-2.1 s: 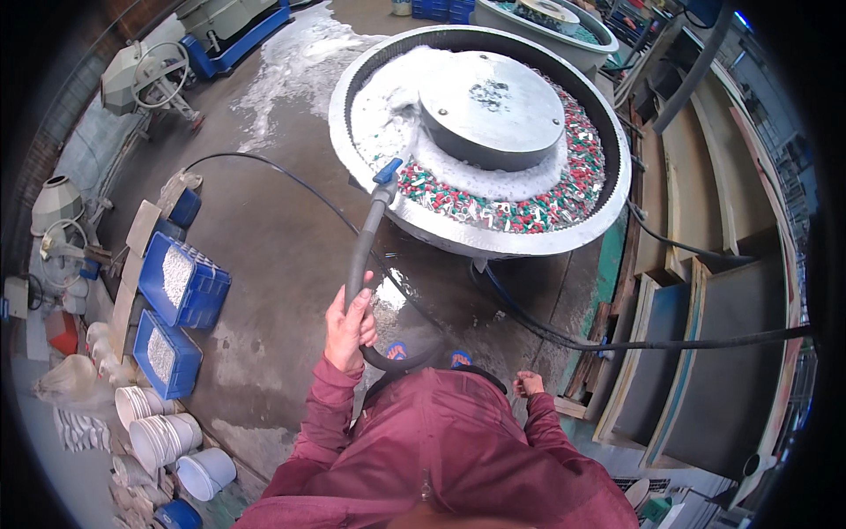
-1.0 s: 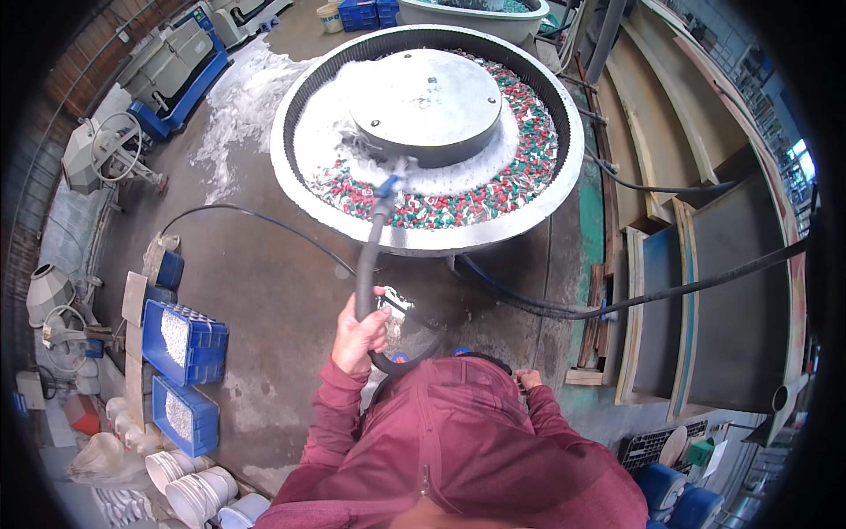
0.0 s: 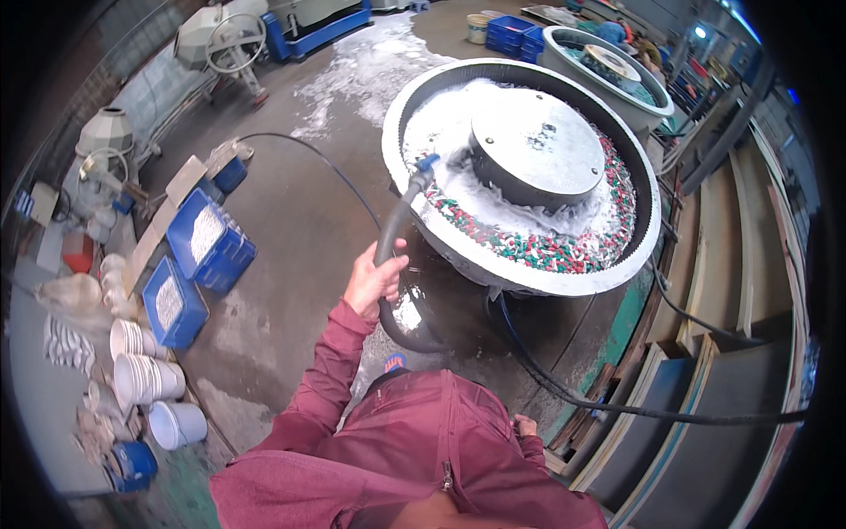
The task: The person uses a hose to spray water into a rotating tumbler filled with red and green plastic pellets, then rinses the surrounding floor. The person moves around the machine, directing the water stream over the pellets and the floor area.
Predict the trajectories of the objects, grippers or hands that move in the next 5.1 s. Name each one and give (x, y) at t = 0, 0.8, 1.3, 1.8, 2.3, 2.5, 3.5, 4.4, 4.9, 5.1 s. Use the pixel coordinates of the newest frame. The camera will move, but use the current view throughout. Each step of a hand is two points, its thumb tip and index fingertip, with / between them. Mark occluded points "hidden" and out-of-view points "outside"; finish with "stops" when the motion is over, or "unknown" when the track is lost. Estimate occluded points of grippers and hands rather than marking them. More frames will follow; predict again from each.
gray and black water hose with blue valve: (390, 230) (477, 293) (499, 296) (528, 328) (486, 301) (446, 297) (373, 238) (433, 270) (555, 329) (568, 343)
left hand: (408, 262)/(403, 247) (476, 328)/(477, 312) (510, 341)/(505, 323) (526, 370)/(523, 354) (503, 343)/(495, 329) (473, 326)/(464, 315) (389, 266)/(384, 258) (431, 313)/(433, 301) (551, 364)/(549, 351) (561, 377)/(559, 366)
right hand: (519, 419)/(515, 415) (522, 411)/(517, 410) (537, 440)/(531, 444) (542, 411)/(537, 411) (543, 438)/(539, 437) (542, 421)/(539, 420) (495, 369)/(492, 367) (483, 438)/(481, 432) (498, 501)/(495, 498) (461, 514)/(458, 514)

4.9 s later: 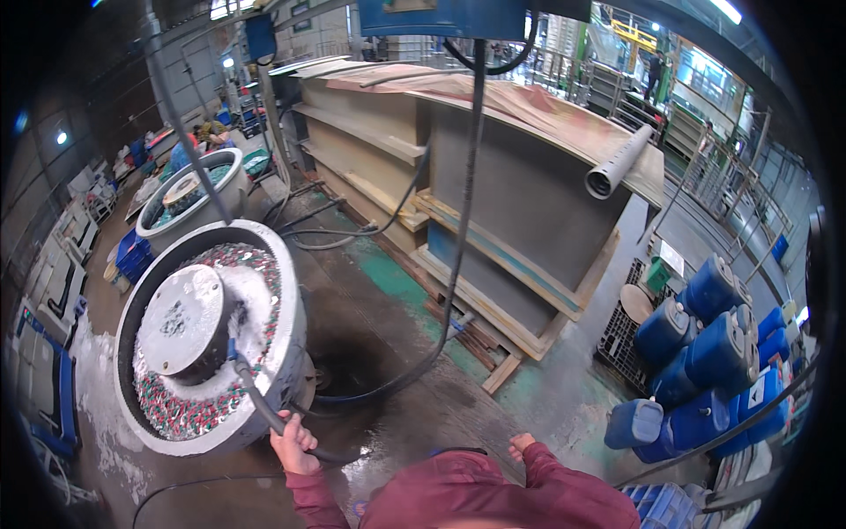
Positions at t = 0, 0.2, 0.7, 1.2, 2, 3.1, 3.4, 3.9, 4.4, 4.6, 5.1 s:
gray and black water hose with blue valve: (263, 406) (284, 395) (285, 362) (277, 358) (303, 323) (322, 290) (329, 277) (311, 264) (310, 297) (298, 345) (293, 369)
left hand: (294, 417)/(285, 414) (315, 407)/(307, 406) (316, 377)/(309, 378) (304, 366)/(299, 367) (334, 327)/(327, 329) (354, 298)/(348, 298) (358, 286)/(352, 286) (343, 268)/(338, 269) (338, 298)/(332, 300) (326, 340)/(321, 342) (323, 360)/(316, 364)
right hand: (512, 440)/(509, 443) (530, 470)/(529, 473) (482, 410)/(481, 412) (468, 391)/(468, 394) (443, 338)/(443, 342) (460, 324)/(459, 329) (444, 325)/(444, 329) (464, 326)/(464, 330) (452, 325)/(451, 329) (457, 328)/(458, 332) (426, 324)/(426, 328)

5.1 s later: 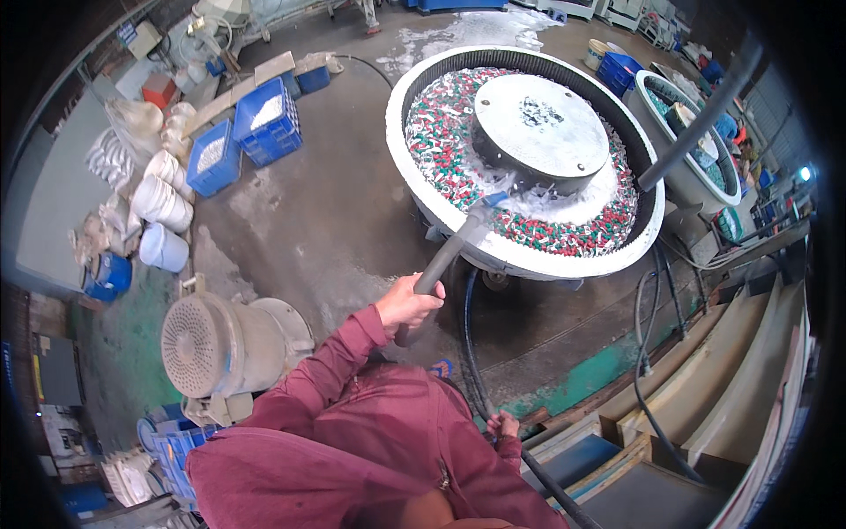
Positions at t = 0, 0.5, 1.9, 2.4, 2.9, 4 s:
gray and black water hose with blue valve: (438, 264) (353, 227) (340, 100) (341, 71) (314, 64) (313, 81)
left hand: (441, 304)/(440, 294) (357, 258)/(357, 252) (330, 109)/(343, 110) (332, 82)/(345, 77) (300, 74)/(318, 69) (308, 87)/(320, 84)
right hand: (502, 413)/(500, 411) (457, 387)/(456, 384) (411, 269)/(410, 269) (405, 261)/(403, 262) (341, 242)/(342, 242) (320, 237)/(322, 242)

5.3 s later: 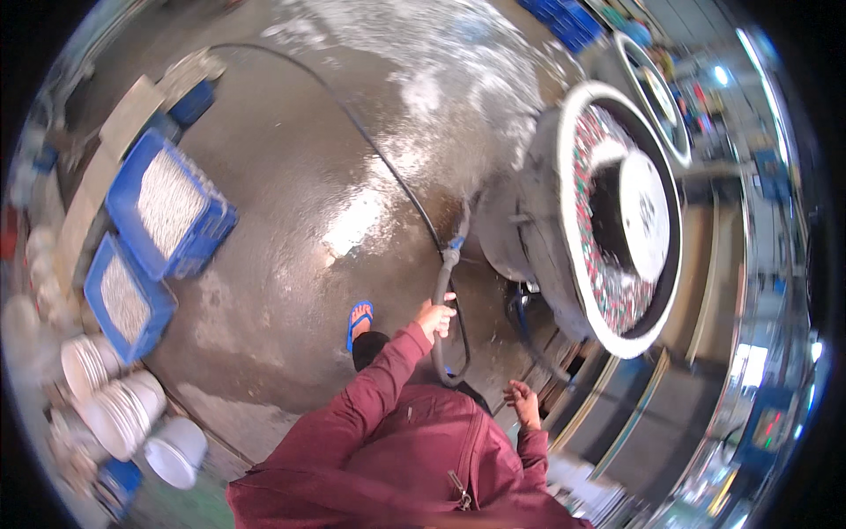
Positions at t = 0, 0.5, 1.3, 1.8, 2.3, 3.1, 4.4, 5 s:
gray and black water hose with blue valve: (440, 286) (520, 344) (620, 375) (656, 351) (673, 328) (661, 287) (593, 381) (579, 447)
left hand: (453, 311)/(453, 294) (515, 365)/(518, 356) (615, 388)/(616, 382) (652, 366)/(652, 362) (671, 345)/(670, 340) (661, 299)/(660, 296) (595, 388)/(591, 390) (589, 444)/(575, 446)
right hand: (514, 390)/(511, 383) (465, 459)/(467, 452) (522, 487)/(532, 485) (527, 444)/(526, 440) (636, 385)/(641, 379) (631, 369)/(627, 365) (624, 350)/(620, 348) (598, 357)/(594, 357)

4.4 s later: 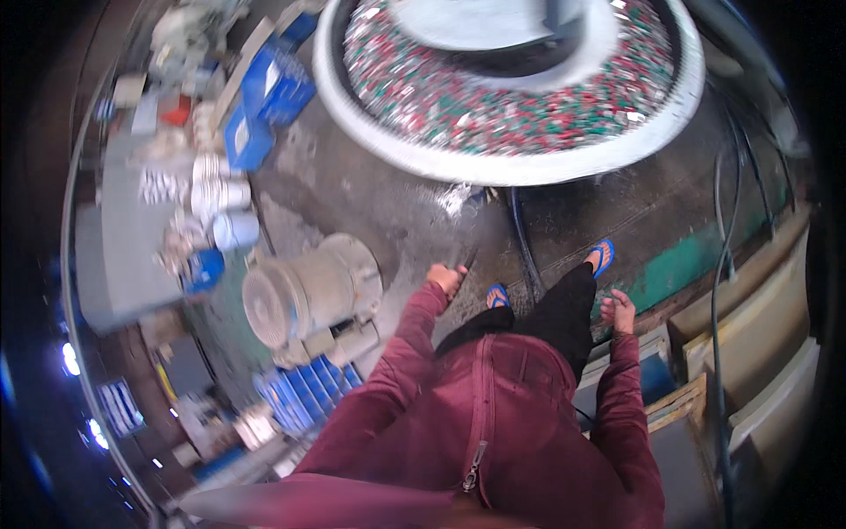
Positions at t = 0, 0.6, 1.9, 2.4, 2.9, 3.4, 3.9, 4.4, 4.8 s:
gray and black water hose with blue valve: (467, 261) (288, 241) (227, 121) (235, 84) (269, 53) (269, 28) (261, 26) stops
left hand: (460, 272)/(459, 275) (303, 255)/(291, 241) (228, 131)/(234, 122) (234, 91)/(241, 83) (268, 58)/(273, 58) (267, 35)/(274, 31) (261, 33)/(265, 29) stops
right hand: (614, 301)/(611, 295) (517, 248)/(513, 246) (365, 195)/(367, 196) (346, 119)/(349, 121) (362, 132)/(365, 134) (369, 150)/(373, 150) (342, 100)/(349, 97) (340, 117)/(344, 115) (350, 124)/(350, 123)

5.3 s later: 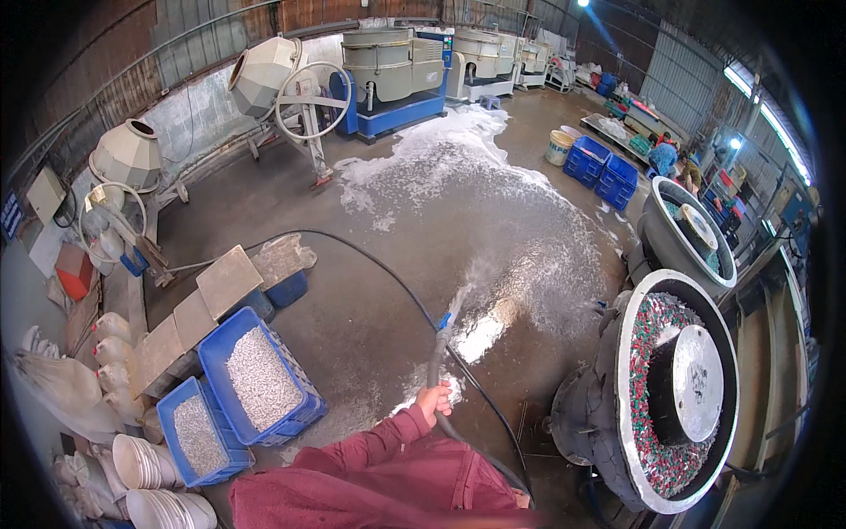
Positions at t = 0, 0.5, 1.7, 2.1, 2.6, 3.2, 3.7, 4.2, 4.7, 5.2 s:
gray and black water hose with blue valve: (435, 368) (494, 388) (508, 392) (453, 361) (427, 359) (413, 336) (448, 332) (508, 378) (537, 374) (593, 418)
left hand: (450, 391)/(449, 386) (502, 416)/(500, 411) (520, 416)/(519, 405) (476, 380)/(469, 369) (453, 379)/(445, 368) (442, 349)/(434, 339) (472, 355)/(469, 343) (516, 405)/(516, 396) (533, 409)/(537, 401) (575, 461)/(581, 452)
right hand: (512, 495)/(509, 490) (510, 515)/(508, 509) outside outside (538, 511)/(535, 506) (538, 492)/(537, 488) (527, 479)/(527, 472) outside outside outside

